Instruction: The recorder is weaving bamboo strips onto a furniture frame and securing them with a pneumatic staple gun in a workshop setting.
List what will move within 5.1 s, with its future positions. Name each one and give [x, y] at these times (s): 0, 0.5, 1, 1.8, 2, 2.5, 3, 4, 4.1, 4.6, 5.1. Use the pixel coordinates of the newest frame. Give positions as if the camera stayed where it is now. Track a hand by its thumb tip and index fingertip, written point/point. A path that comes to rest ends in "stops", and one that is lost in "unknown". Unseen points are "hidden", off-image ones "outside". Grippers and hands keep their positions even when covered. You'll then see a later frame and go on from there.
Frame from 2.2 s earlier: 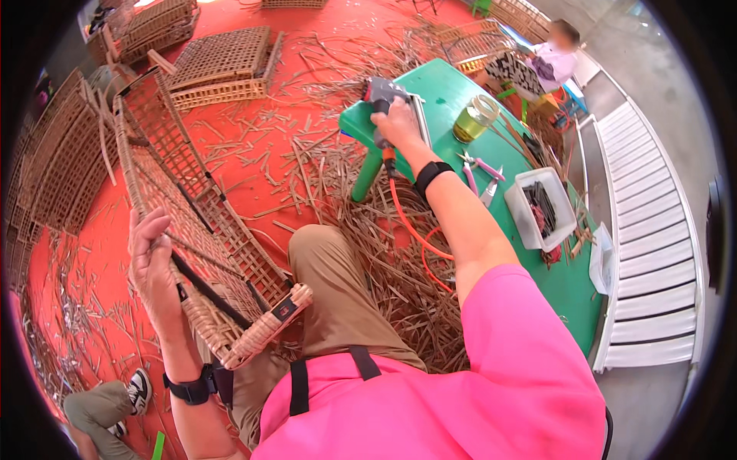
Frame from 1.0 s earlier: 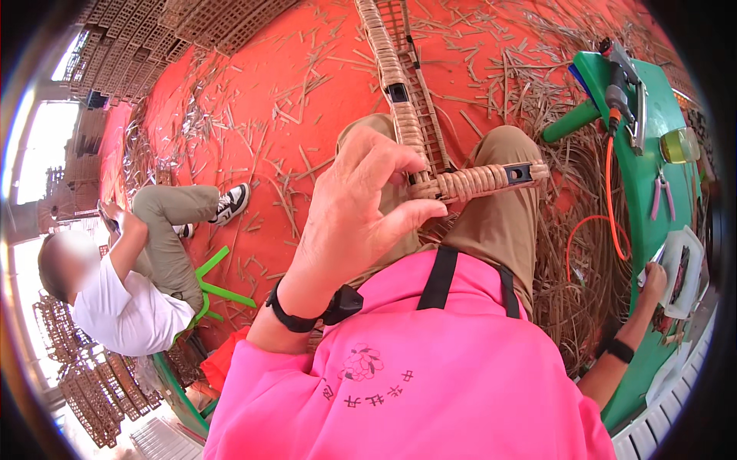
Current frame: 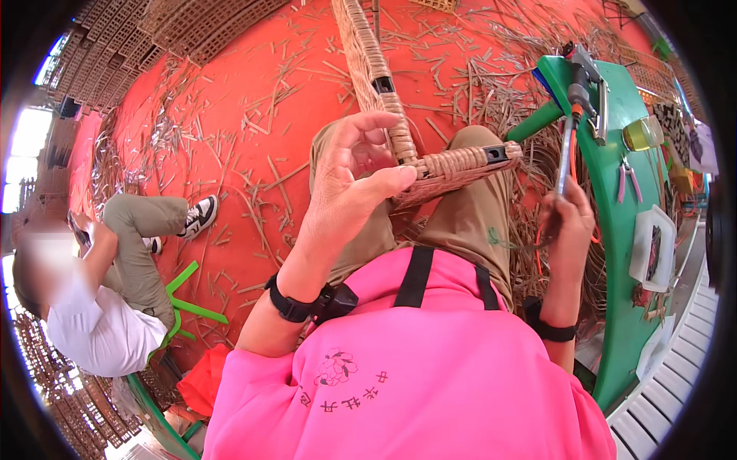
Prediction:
woven wicker furniture frame: [389, 98] [397, 97] [401, 94] [392, 90] [393, 87] [401, 41] [376, 53] [367, 60] [351, 65] [357, 95] [343, 99]
flat metal weaving blade: [564, 161] [632, 220] stops
left hand: [411, 172]/[394, 125] [441, 180]/[456, 145] [425, 174]/[448, 147] [357, 36]/[346, 42] [381, 50]/[361, 48] [380, 66]/[363, 44] [265, 78]/[293, 38] [262, 43]/[263, 22] [244, 38]/[245, 22] [277, 22]/outside [444, 291]/[428, 197]
right hand: [561, 198]/[558, 174] [627, 226]/[629, 219] [631, 216]/[641, 213] [467, 180]/[480, 130] [470, 170]/[475, 145] [462, 168]/[464, 152] [272, 221]/[257, 166] [524, 63]/[543, 65] [499, 101]/[522, 90] [525, 83]/[513, 68] [378, 87]/[362, 50]

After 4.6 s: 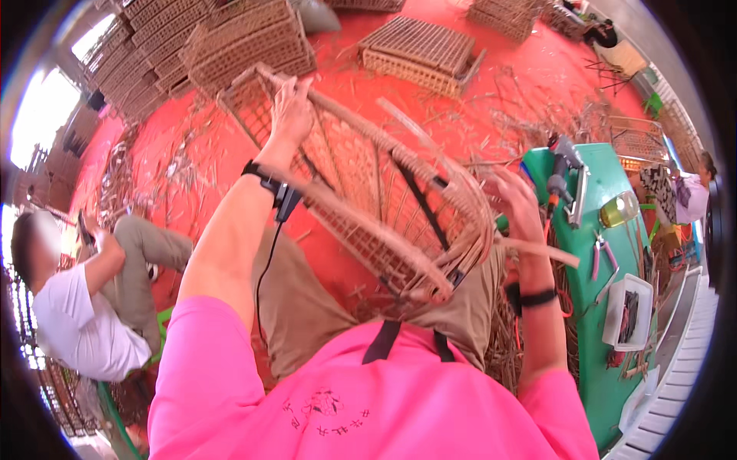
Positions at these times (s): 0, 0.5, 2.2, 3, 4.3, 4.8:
woven wicker furniture frame: [363, 184] [351, 193] [359, 227] [349, 235] [349, 235] [342, 239]
long brown weaving strip: [363, 221] [363, 221] hidden [343, 423] [363, 367] [342, 379]
left hand: [306, 106]/[309, 78] [415, 356]/[410, 283] [395, 317]/[395, 291] [406, 377]/[424, 348] [387, 383]/[380, 368] [372, 332]/[350, 280]
right hand: [503, 185]/[496, 170] [381, 190]/[373, 153] unknown

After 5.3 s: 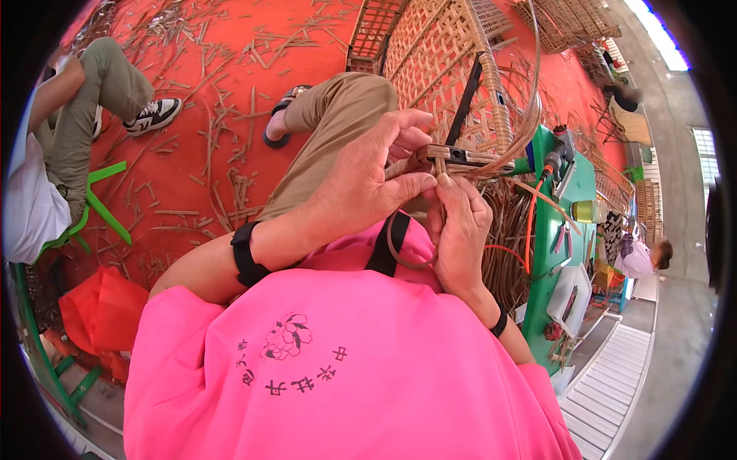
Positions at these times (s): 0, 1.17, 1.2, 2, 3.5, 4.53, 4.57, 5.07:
woven wicker furniture frame: [435, 71] [429, 66] [430, 66] [432, 66] [443, 73] [452, 59] [453, 59] [455, 46]
long brown weaving strip: [405, 230] [403, 231] [403, 231] [402, 229] [430, 82] [434, 86] [434, 81] [427, 57]
left hand: [438, 182]/[428, 119] [438, 177]/[433, 117] [438, 177]/[433, 116] [436, 176]/[432, 113] [407, 19]/[400, 23] [428, 168]/[417, 130] [426, 167]/[417, 130] [431, 170]/[416, 138]
right hand: [447, 176]/[430, 198] [448, 170]/[434, 187] [449, 170]/[434, 186] [445, 161]/[434, 180] [445, 181]/[466, 169] [434, 89]/[427, 83] [435, 86]/[426, 82] [427, 57]/[417, 61]

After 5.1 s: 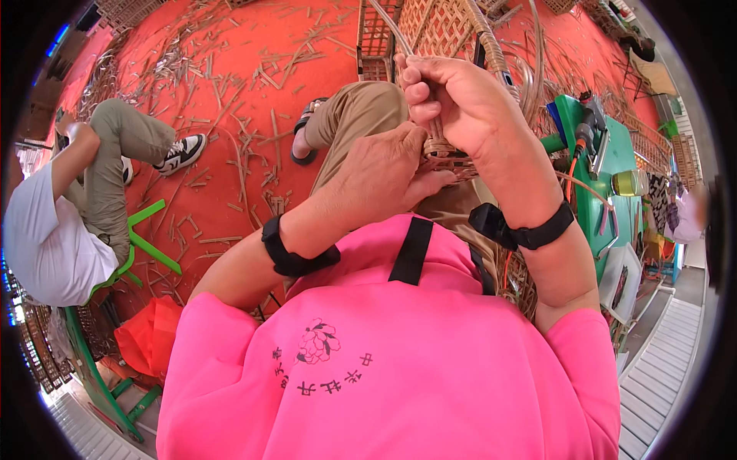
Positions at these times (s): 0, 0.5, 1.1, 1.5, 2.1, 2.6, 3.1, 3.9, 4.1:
woven wicker furniture frame: [438, 34] [433, 38] [416, 57] [447, 93] [436, 62] [420, 41] [454, 25] [475, 28] [480, 34]
long brown weaving strip: [409, 55] [406, 58] [446, 65] [450, 115] [410, 146] [427, 145] [430, 169] [410, 132] [409, 132]
left hand: [443, 176]/[422, 144] [448, 170]/[423, 140] [450, 135]/[458, 138] [468, 139]/[459, 165] [435, 176]/[416, 189] [375, 163]/[383, 186] [381, 138]/[400, 152] [407, 160]/[397, 163] [410, 168]/[396, 175]
right hand: [408, 56]/[400, 63] [403, 58]/[392, 62] [454, 31]/[436, 30] [510, 72]/[512, 41] outside outside outside outside [538, 9]/outside

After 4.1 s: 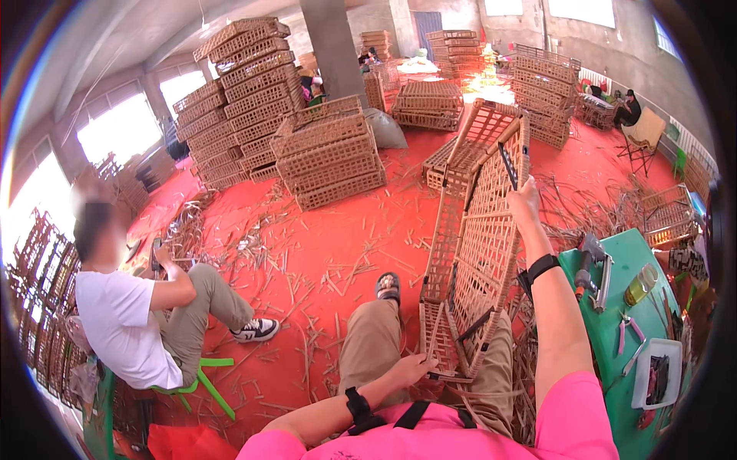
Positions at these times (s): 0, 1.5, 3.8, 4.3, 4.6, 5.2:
woven wicker furniture frame: [474, 242] [516, 277] [507, 340] [509, 336] [513, 336] [511, 330]
pink-handled shears: [628, 329] [628, 329] hidden [461, 346] [457, 350] [466, 379]
long brown weaving strip: [435, 333] [441, 345] [452, 327] [450, 323] stops
left hand: [436, 360]/[428, 366] [437, 367]/[438, 381] [453, 352]/[452, 356] [450, 348]/[448, 354] [450, 350]/[450, 351] [451, 343]/[451, 347]
right hand: [514, 192]/[520, 176] [574, 231]/[584, 220] unknown

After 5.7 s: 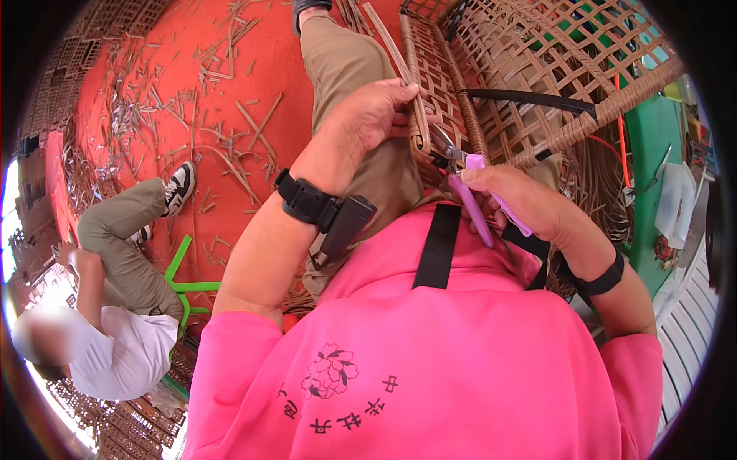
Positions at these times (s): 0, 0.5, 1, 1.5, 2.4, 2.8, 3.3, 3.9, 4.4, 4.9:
woven wicker furniture frame: [524, 67] [526, 64] [522, 61] [529, 56] [529, 52] [532, 47] [529, 46] [530, 42] stops
pink-handled shears: [464, 170] [463, 166] [460, 164] [464, 159] [465, 154] [469, 152] [466, 149] [470, 152] [467, 149] [470, 133]
long brown weaving strip: [397, 58] [406, 55] [410, 54] [408, 54] [428, 56] [432, 54] [436, 56] [428, 57] [428, 52] [410, 55]
left hand: [418, 85]/[421, 93] [422, 86]/[426, 93] [427, 86]/[430, 93] [425, 83]/[430, 92] [437, 84]/[443, 92] [440, 82]/[449, 90] [441, 81]/[451, 91] [436, 76]/[449, 86] [437, 75]/[448, 84] [426, 63]/[448, 77]
right hand: [465, 170]/[468, 208] [458, 165]/[477, 210] [448, 191]/[482, 204] [450, 185]/[493, 196] [464, 197]/[490, 180] [457, 192]/[490, 185] [465, 189]/[486, 165] [459, 184]/[495, 166] [455, 183]/[489, 166] [457, 166]/[474, 160]

